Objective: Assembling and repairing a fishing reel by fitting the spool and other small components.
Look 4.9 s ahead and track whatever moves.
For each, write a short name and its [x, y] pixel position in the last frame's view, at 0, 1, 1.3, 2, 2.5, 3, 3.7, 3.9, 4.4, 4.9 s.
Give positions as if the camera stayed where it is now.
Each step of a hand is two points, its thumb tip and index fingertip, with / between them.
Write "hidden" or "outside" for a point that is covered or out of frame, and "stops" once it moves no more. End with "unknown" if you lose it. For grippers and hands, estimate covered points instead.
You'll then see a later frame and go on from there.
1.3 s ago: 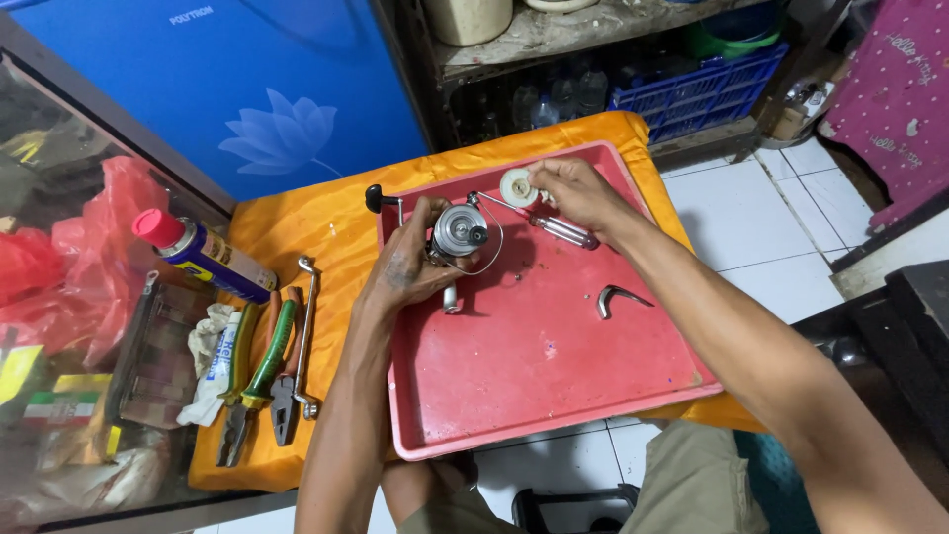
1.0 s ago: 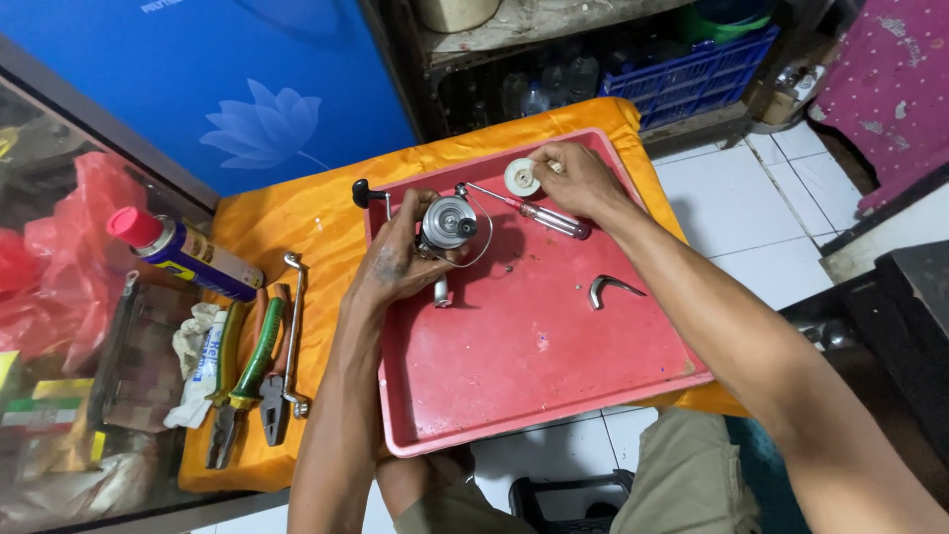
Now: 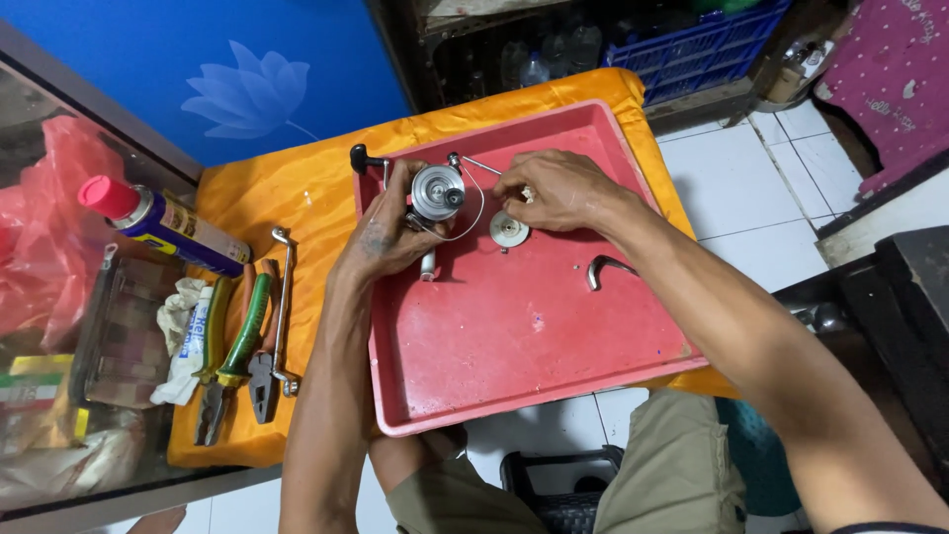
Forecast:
small cream plastic reel part: [526, 193] [541, 189] [533, 200] [531, 196] [530, 180] [513, 202] [540, 176] [531, 191] [524, 199] [532, 182]
left hand: [458, 231]/[432, 179] [455, 233]/[432, 181] [452, 231]/[432, 179] [451, 234]/[431, 178] [453, 232]/[434, 175] [458, 238]/[436, 179] [434, 233]/[428, 179] [431, 228]/[440, 175] [420, 218]/[437, 173] [418, 220]/[434, 150]
right hand: [509, 206]/[502, 204] [514, 216]/[511, 214] [510, 227]/[504, 226] [510, 226]/[499, 213] [499, 195]/[487, 182] [468, 214]/[453, 194] [506, 180]/[493, 169] [501, 198]/[489, 191] [499, 209]/[489, 205] [500, 189]/[491, 182]

